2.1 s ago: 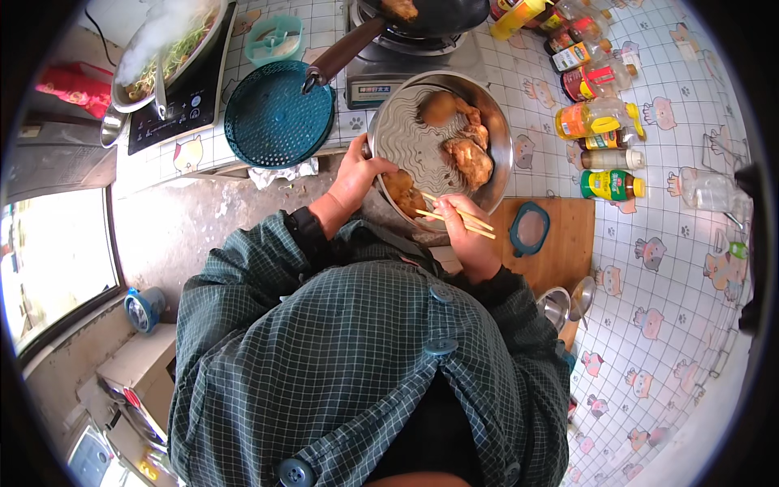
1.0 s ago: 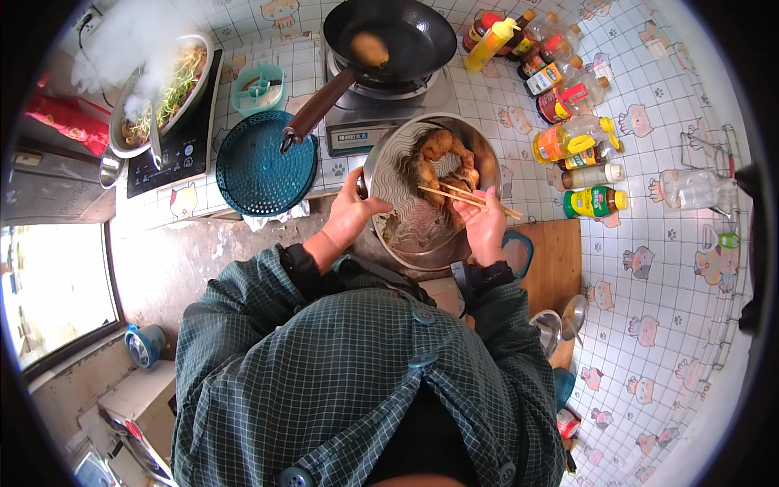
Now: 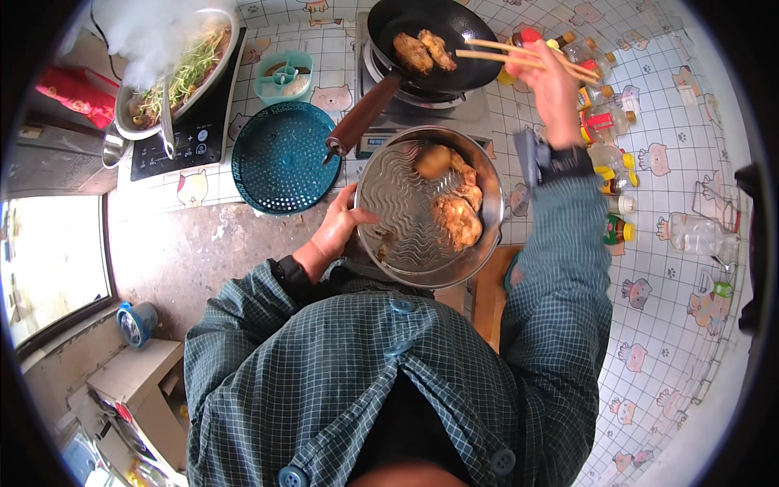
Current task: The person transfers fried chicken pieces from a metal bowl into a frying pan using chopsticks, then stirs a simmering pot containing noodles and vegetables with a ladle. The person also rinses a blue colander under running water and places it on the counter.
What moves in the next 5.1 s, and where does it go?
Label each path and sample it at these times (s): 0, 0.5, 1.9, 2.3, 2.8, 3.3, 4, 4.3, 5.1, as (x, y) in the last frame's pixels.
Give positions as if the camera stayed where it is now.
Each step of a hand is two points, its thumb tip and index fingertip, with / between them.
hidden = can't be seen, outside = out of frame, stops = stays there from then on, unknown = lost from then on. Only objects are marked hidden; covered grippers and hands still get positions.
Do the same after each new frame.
large steel bowl with wavy patterned bottom: (428, 206) (453, 224) (425, 208) (425, 206) (445, 215) (443, 211) (421, 200) (419, 196) (445, 203)
pair of wooden chopsticks: (527, 60) (530, 199) (521, 59) (527, 59) (530, 214) (529, 209) (513, 63) (537, 138) (515, 247)
long bent fried chicken piece: (443, 163) (471, 178) (464, 29) (460, 39) (452, 41) stops
small fried chicken piece: (470, 195) (470, 195) (470, 195) (470, 195) (487, 207) (481, 195) (469, 67) (459, 75) (459, 75)
large fried chicken piece: (458, 220) (458, 220) (458, 220) (458, 220) (458, 220) (458, 220) (458, 220) (458, 220) (442, 246)
left hand: (373, 215)/(369, 184) (397, 226)/(397, 191) (372, 215)/(365, 180) (365, 213)/(365, 180) (386, 221)/(388, 190) (386, 223)/(382, 185) (360, 217)/(361, 184) (359, 213)/(362, 184) (381, 214)/(387, 185)
right hand: (542, 44)/(525, 45) (532, 188)/(524, 189) (541, 54)/(525, 54) (534, 48)/(525, 51) (536, 199)/(529, 205) (549, 198)/(534, 200) (509, 42)/(502, 50) (543, 115)/(531, 120) (520, 230)/(510, 237)

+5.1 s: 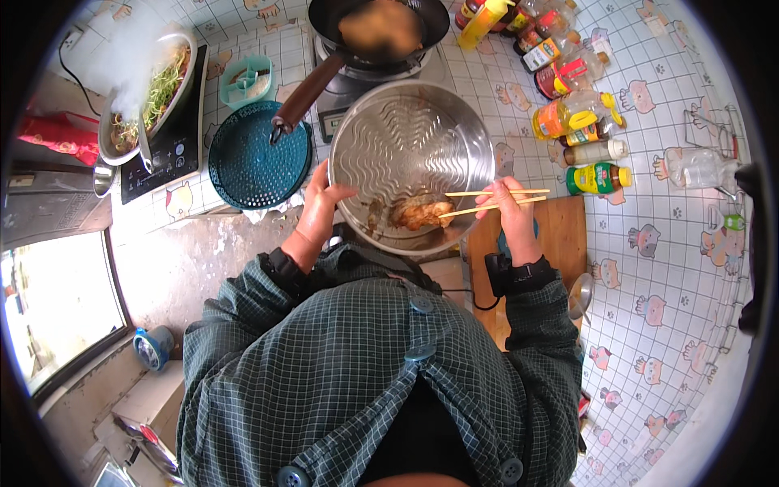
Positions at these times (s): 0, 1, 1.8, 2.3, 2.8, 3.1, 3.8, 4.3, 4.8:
large steel bowl with wavy patterned bottom: (411, 167) (420, 186) (401, 180) (406, 175) (410, 168) (410, 167) (409, 167) (412, 171) (420, 163)
pair of wooden chopsticks: (494, 200) (496, 150) (418, 9) (419, 10) outside (421, 1) outside (443, 10) (480, 158)
fried chicken wing piece: (382, 24) (382, 24) (382, 24) (375, 23) (357, 13) stops
large fried chicken piece: (422, 214) (409, 237) stops
left hand: (347, 189)/(351, 161) (360, 196)/(351, 163) (348, 185)/(340, 156) (354, 188)/(340, 158) (354, 184)/(345, 157) (357, 184)/(343, 154) (353, 187)/(349, 158) (357, 185)/(346, 153) (365, 174)/(356, 141)
right hand: (496, 180)/(488, 191) (504, 128)/(493, 142) outside/(410, 5) outside/(409, 9) outside outside outside (430, 2)/(426, 7) (479, 137)/(473, 150)

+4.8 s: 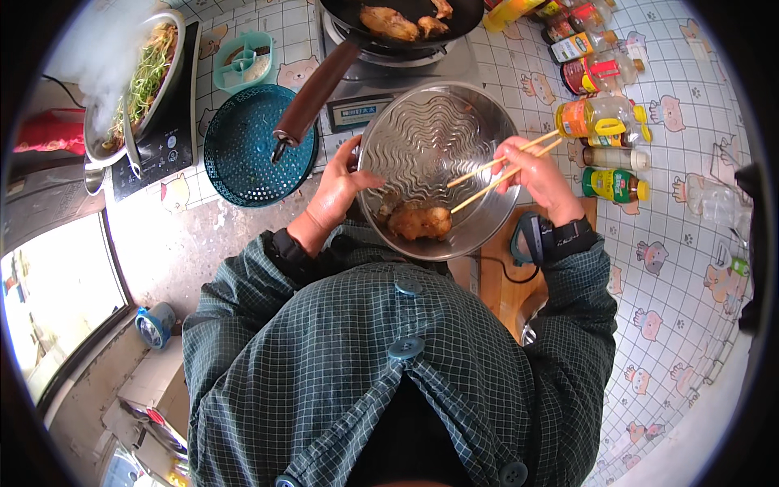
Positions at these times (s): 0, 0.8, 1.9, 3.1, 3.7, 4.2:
large steel bowl with wavy patterned bottom: (439, 168) (463, 179) (424, 163) (430, 173) (491, 167) (521, 135)
pair of wooden chopsticks: (505, 169) (470, 197) outside outside (627, 239) (558, 304)
large fried chicken piece: (420, 222) (407, 210) (392, 3) stops
left hand: (380, 180)/(369, 137) (410, 180)/(390, 133) (367, 175)/(351, 143) (365, 180)/(361, 149) (436, 158)/(436, 147) (485, 130)/(484, 135)
right hand: (506, 146)/(498, 159) (477, 176)/(469, 189) outside outside (652, 246)/(638, 230) (572, 308)/(564, 298)

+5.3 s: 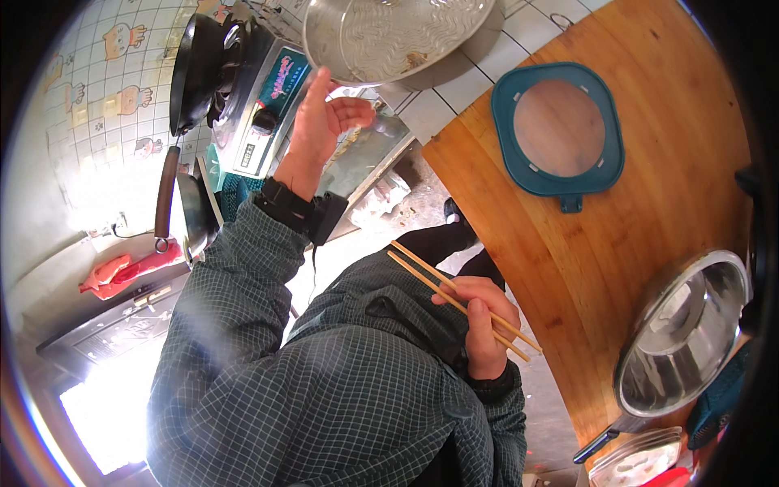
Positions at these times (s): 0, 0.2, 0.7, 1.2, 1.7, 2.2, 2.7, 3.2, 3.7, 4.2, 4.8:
large steel bowl with wavy patterned bottom: (399, 27) (399, 27) (399, 27) (413, 5) outside outside (282, 5) (254, 16) (232, 25) (230, 40) (221, 127)
pair of wooden chopsticks: (464, 300) (441, 303) (440, 110) (466, 39) (431, 18) (407, 24) (355, 61) (384, 29) (405, 53) (407, 55) (105, 72)
small scrap of chicken skin: (415, 60) (415, 60) (415, 60) (415, 60) (415, 60) (415, 60) (426, 50) (437, 46) (442, 39) (436, 53) (174, 46)
left hand: (329, 74)/(354, 85) (318, 114)/(335, 129) (314, 157)/(332, 173) (394, 68)/(408, 72) (363, 87)/(377, 66) (342, 100)/(329, 73) (317, 109)/(304, 80) (307, 116)/(287, 85) (300, 121)/(275, 86) (297, 125)/(273, 94) (276, 177)/(268, 138)
right hand: (472, 300)/(456, 289) (455, 298)/(433, 290) (426, 82)/(421, 89) (441, 29)/(448, 37) outside/(419, 10) (369, 15)/(392, 25) (323, 54)/(347, 54) outside (375, 9)/(402, 21) (376, 12)/(403, 32) (87, 75)/(108, 62)

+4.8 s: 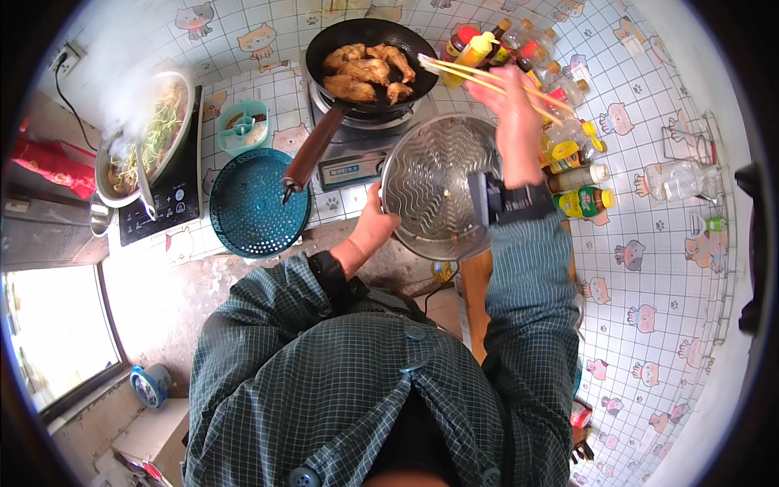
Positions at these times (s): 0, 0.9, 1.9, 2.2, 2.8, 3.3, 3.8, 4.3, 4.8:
large steel bowl with wavy patterned bottom: (447, 185) (394, 281) outside outside outside outside hidden hidden hidden
pair of wooden chopsticks: (499, 88) (406, 268) (213, 485) outside outside hidden hidden hidden hidden
long-handled metal ladle: (145, 189) (145, 189) (145, 189) (145, 189) (145, 189) (145, 189) (145, 189) (156, 143) (150, 155)
left hand: (397, 218)/(383, 180) (355, 298)/(355, 268) outside outside outside outside (145, 430)/(148, 425) (114, 327)/(118, 318) (99, 230)/(108, 221)
right hand: (510, 72)/(494, 73) (408, 272)/(405, 269) (215, 483)/(215, 485) outside (179, 479)/(177, 479) (182, 466)/(177, 463) (184, 399)/(178, 393) (176, 175)/(180, 159) (159, 202)/(168, 204)

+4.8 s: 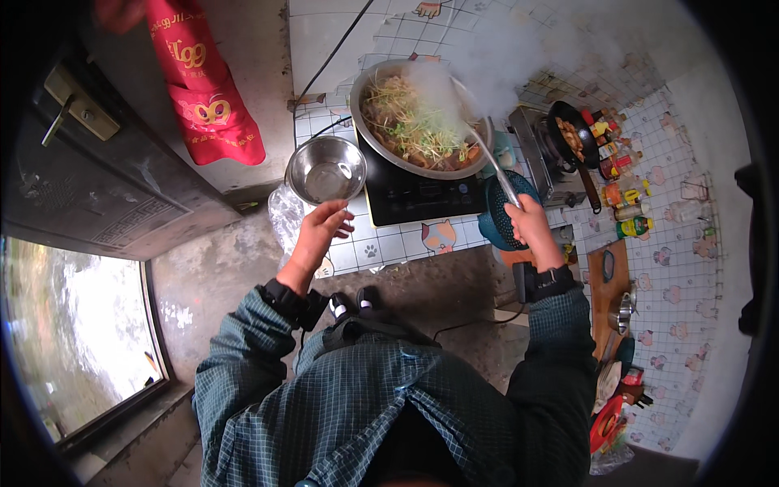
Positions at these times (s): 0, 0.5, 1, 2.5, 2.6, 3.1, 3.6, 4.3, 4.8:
long-handled metal ladle: (492, 162) (455, 172) (456, 163) (469, 178) (466, 174) (511, 155) (497, 148) (462, 184) (463, 185)
left hand: (343, 212)/(347, 204) (378, 152)/(372, 145) (380, 153)/(378, 146) (383, 151)/(378, 145) (384, 151)/(378, 147) (382, 150)/(374, 148) (384, 148)/(376, 145) stops
right hand: (503, 204)/(508, 208) (465, 204)/(469, 206) (472, 203)/(472, 192) (521, 236)/(508, 204) (510, 227)/(499, 194) (568, 202)/(543, 167) (576, 167)/(540, 143) (508, 234)/(496, 207) (505, 234)/(494, 202)

